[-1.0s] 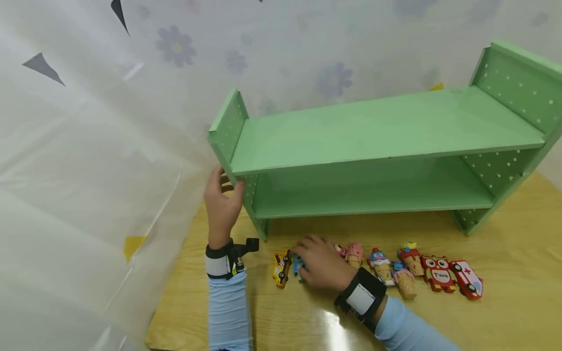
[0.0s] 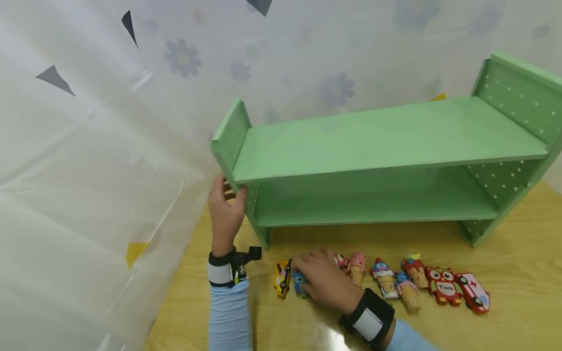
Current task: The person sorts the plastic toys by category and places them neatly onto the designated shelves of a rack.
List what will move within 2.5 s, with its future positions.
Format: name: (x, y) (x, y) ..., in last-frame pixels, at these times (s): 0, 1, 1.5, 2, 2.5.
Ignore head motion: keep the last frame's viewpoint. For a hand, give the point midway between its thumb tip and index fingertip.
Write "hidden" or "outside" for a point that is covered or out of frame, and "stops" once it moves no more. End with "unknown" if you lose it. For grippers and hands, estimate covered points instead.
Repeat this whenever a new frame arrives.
blue owl block: (300, 283) (281, 222) (273, 210) (269, 210) (268, 208)
right hand: (299, 279) (281, 220) (272, 204) stops

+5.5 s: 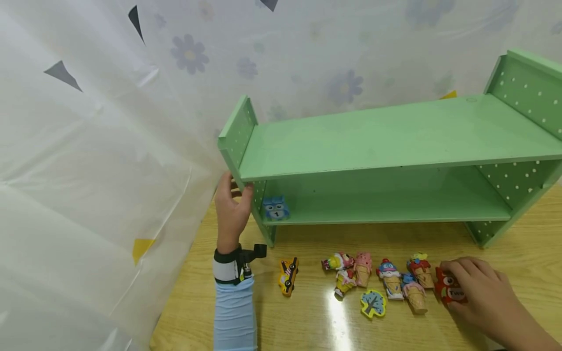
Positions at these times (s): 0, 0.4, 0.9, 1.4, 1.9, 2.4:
red owl block: (449, 287) (449, 290) (453, 292) (450, 283) (406, 245) (352, 210)
right hand: (446, 288) (445, 288) (446, 293) (445, 286) (405, 246) (349, 211)

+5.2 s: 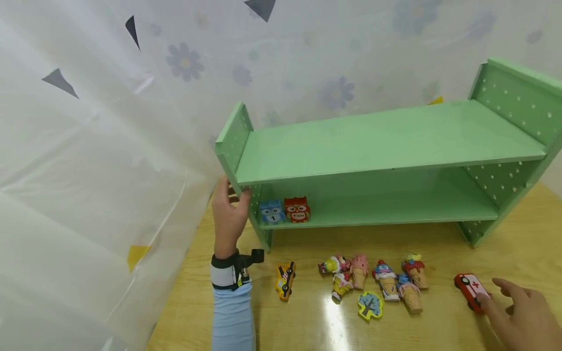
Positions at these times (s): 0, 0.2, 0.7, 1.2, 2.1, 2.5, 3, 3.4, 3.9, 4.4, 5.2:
red and white toy ambulance: (472, 292) (473, 291) (473, 296) (440, 268) (377, 213) (356, 209) (337, 209) (330, 210) stops
right hand: (489, 287) (483, 292) (477, 298) unknown

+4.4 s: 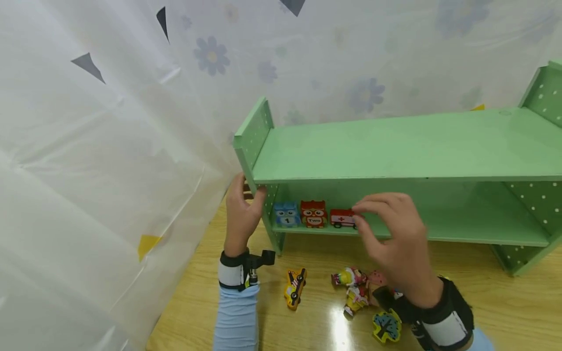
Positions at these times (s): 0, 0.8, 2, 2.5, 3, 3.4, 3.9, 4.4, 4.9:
yellow toy crane truck: (295, 289) (290, 295) (297, 307) (301, 308) (301, 307) (301, 303) (377, 233) (416, 207) (412, 208)
right hand: (355, 215) (285, 287) (302, 294) (312, 304) (309, 301) (310, 298) (382, 240) (427, 211) (418, 212)

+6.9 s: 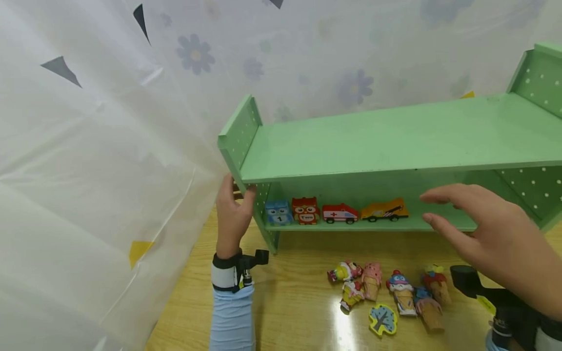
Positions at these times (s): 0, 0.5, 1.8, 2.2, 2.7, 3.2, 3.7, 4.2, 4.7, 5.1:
yellow-edged tree block: (383, 320) (383, 320) (377, 318) (373, 319) (367, 313) (361, 290) (426, 214) (444, 198) (432, 200) (426, 206)
right hand: (424, 214) (375, 294) (382, 322) (375, 317) (365, 313) (360, 290) (419, 213) (441, 194) (432, 194) (429, 199)

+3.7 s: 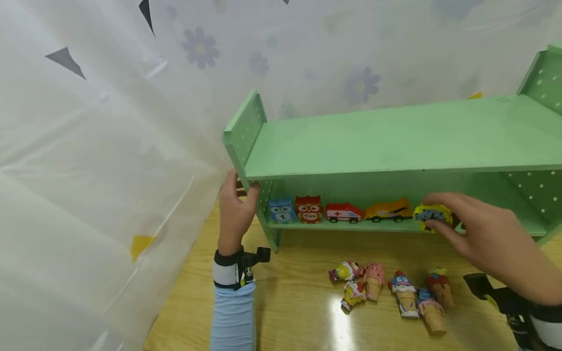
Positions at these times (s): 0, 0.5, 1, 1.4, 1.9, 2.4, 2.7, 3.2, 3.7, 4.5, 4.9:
yellow-edged tree block: (432, 216) (450, 200) (437, 201) (431, 207) stops
red-topped toy ice cream cone: (440, 287) (440, 287) (440, 287) (440, 287) (440, 287) (440, 287) (440, 287) (438, 282) (437, 279) (434, 276) (431, 269)
right hand: (424, 215) (448, 196) (438, 196) (434, 200) (438, 199) (482, 201) (446, 224) (420, 260) (429, 270) (422, 274) (424, 266)

